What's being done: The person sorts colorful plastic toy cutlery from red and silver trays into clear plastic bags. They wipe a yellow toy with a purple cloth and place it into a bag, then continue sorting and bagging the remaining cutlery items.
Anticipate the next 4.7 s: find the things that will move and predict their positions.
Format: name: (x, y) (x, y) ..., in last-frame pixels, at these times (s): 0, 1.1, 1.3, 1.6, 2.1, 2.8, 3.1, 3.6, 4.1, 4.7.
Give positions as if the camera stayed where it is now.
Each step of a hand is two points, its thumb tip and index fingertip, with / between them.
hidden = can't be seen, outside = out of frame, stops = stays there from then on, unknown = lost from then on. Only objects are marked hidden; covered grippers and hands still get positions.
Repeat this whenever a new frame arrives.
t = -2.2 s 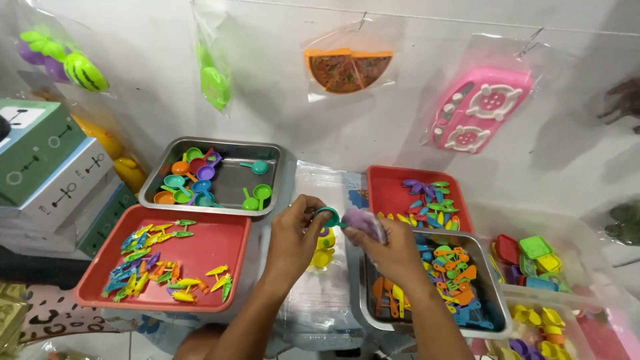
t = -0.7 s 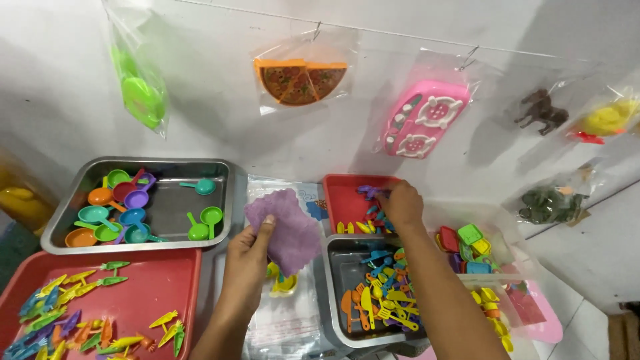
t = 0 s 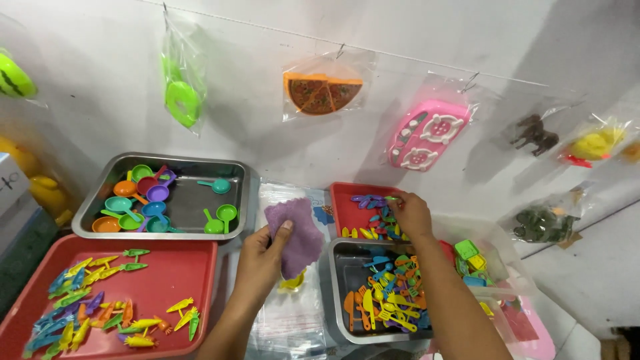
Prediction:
purple cloth: (295, 235) (322, 263) (315, 268) (314, 267) (323, 268) (313, 241) (323, 266) (322, 269) (321, 274) (275, 236)
purple toy eggplant pair: (378, 200) (334, 245) (326, 257) (325, 259) (339, 261) (335, 250) (335, 263) (341, 263) (333, 268) (329, 239)
left hand: (288, 227)/(297, 238) (307, 259)/(317, 260) (310, 263)/(312, 247) (313, 255)/(317, 245) (326, 257)/(318, 265) (307, 237)/(316, 232) (322, 261)/(326, 245) (325, 262)/(331, 256) (320, 266)/(316, 267) (236, 219)/(266, 216)
right hand: (390, 204)/(392, 195) (343, 259)/(337, 257) (331, 268)/(325, 265) (329, 251)/(324, 236) (338, 252)/(332, 238) (342, 249)/(338, 234) (340, 250)/(337, 240) (336, 248)/(334, 243) (331, 255)/(327, 254) (324, 249)/(324, 230)

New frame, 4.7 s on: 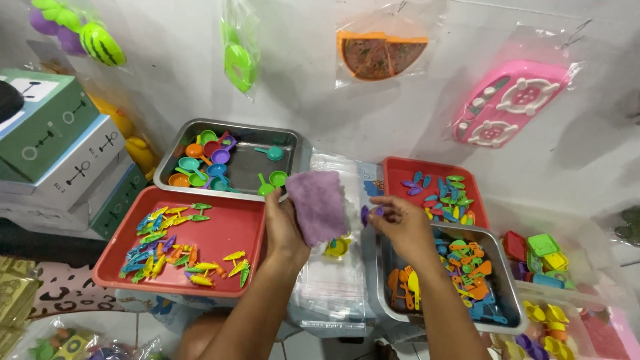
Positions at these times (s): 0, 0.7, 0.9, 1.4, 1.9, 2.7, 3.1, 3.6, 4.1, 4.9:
purple cloth: (318, 206) (318, 201) (326, 204) (317, 196) (337, 206) (348, 220) (361, 244) (363, 245) (363, 241) (354, 228)
purple toy eggplant pair: (371, 213) (339, 244) stops
yellow toy cutlery set: hidden hidden hidden (418, 264) (430, 239) (365, 209) (384, 248) (389, 253) (385, 250) (386, 227)
left hand: (282, 185)/(310, 186) (295, 182)/(306, 183) (302, 183)/(314, 186) (294, 177)/(307, 179) (314, 185)/(327, 188) (347, 213)/(355, 211) (364, 242)/(373, 238) (367, 234)/(365, 244) (369, 246)/(371, 235) (364, 229)/(363, 221)
right hand: (367, 224)/(368, 205) (445, 255)/(439, 245) (425, 259)/(422, 245) (412, 276)/(418, 264) (445, 226)/(441, 217) (382, 218)/(378, 203) (375, 224)/(373, 214) (378, 231)/(368, 222) (379, 221)/(379, 219) (395, 216)/(395, 210)

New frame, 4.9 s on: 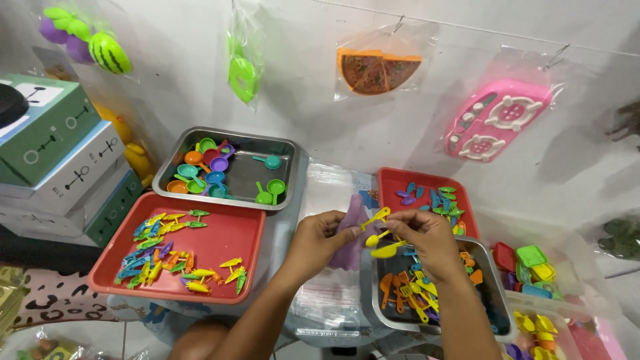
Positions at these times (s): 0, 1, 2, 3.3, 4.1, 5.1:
purple cloth: (350, 233) (347, 234) (348, 219) (287, 205) (377, 205) (382, 207)
yellow toy cutlery set: (381, 233) (366, 217) (364, 190) (347, 230) stops
left hand: (359, 234)/(359, 226) (355, 212)/(348, 231) (337, 216)/(348, 204) (276, 182)/(293, 185) (274, 235)/(284, 207) (185, 260)/(191, 245)
right hand: (389, 222)/(390, 216) (379, 218)/(379, 220) (373, 220)/(370, 220) (360, 235)/(362, 234) (397, 201)/(390, 192) (402, 202)/(394, 198)

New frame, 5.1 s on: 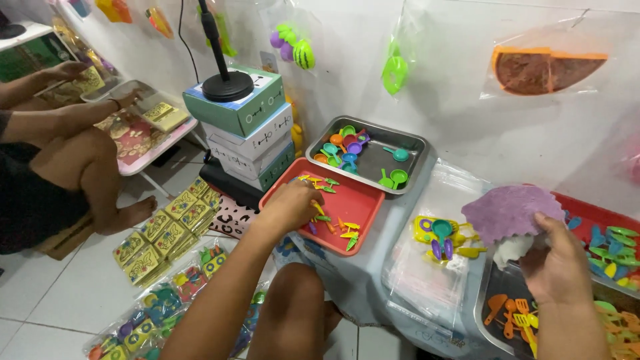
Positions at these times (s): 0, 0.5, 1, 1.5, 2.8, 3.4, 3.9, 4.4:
purple cloth: (512, 218) (515, 216) (494, 206) (458, 219) (450, 223) (466, 217) (525, 223) (477, 225)
orange toy carrot pair: hidden (334, 213) (466, 204) (447, 207) (437, 219) (454, 209) hidden hidden
left hand: (315, 211)/(322, 201) (334, 220)/(335, 210) (462, 207)/(462, 189) (448, 216)/(445, 205) (439, 213)/(447, 212) (450, 204)/(448, 205) (434, 231)/(433, 223) (462, 222)/(463, 220)
right hand: (541, 218)/(531, 212) (546, 217)/(536, 212) (506, 215)/(501, 208) (461, 240)/(465, 215) (460, 241)/(465, 217) (477, 229)/(476, 217) (618, 225)/(562, 214) (478, 228)/(484, 223)

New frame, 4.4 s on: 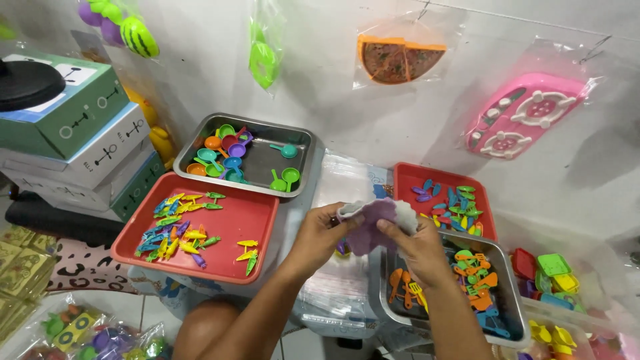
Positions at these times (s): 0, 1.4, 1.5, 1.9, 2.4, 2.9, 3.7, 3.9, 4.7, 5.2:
purple cloth: (376, 222) (364, 257) (360, 268) (371, 252) (381, 177) (388, 170) stops
teal toy pan: (341, 220) (341, 220) (341, 220) (341, 220) (341, 220) (341, 220) (341, 189) stops
orange toy carrot pair: hidden hidden hidden hidden hidden (306, 231) (326, 215) stops
yellow toy stove: (333, 219) (333, 219) (333, 219) (333, 219) (333, 219) (333, 219) (331, 194) stops
clear plastic bag: hidden hidden hidden hidden hidden (326, 249) (326, 249) (326, 249) (332, 266) (333, 257)
left hand: (363, 221)/(363, 218) (363, 256)/(357, 258) (364, 260)/(356, 265) (347, 245)/(348, 255) (315, 220)/(308, 191) (315, 269)/(319, 268) (311, 275)/(315, 276) (301, 265)/(315, 264) (309, 262)/(327, 246) (322, 249)/(319, 252)
right hand: (375, 221)/(380, 214) (389, 228)/(384, 218) (381, 236)/(378, 229) (399, 250)/(394, 233) (396, 154)/(394, 150) (342, 257)/(337, 238) (316, 228)/(317, 215) (336, 250)/(337, 241) (341, 265)/(340, 261) (319, 224)/(312, 206)

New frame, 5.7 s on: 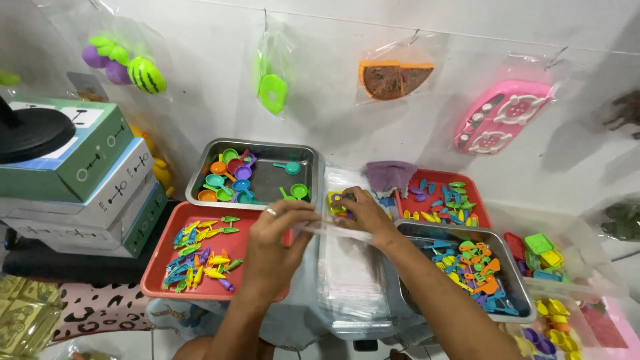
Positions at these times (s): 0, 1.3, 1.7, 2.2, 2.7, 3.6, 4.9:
yellow toy stove: (338, 203) (338, 203) (338, 203) (338, 203) (341, 195) (455, 194) (397, 202)
clear plastic bag: (335, 232) (373, 222) (378, 220) (325, 181) (309, 188) (371, 230) (379, 225)
left hand: (312, 230)/(317, 218) (363, 240)/(364, 234) (370, 236)/(369, 232) (303, 199)/(307, 198) (303, 202)/(308, 201) (377, 245)/(381, 245) (376, 243)/(378, 235)
right hand: (337, 220)/(334, 205) (393, 241)/(412, 196) (384, 239)/(394, 229) (370, 199)/(369, 185) (341, 211)/(343, 187) (474, 190)/(479, 172) (409, 205)/(411, 190)

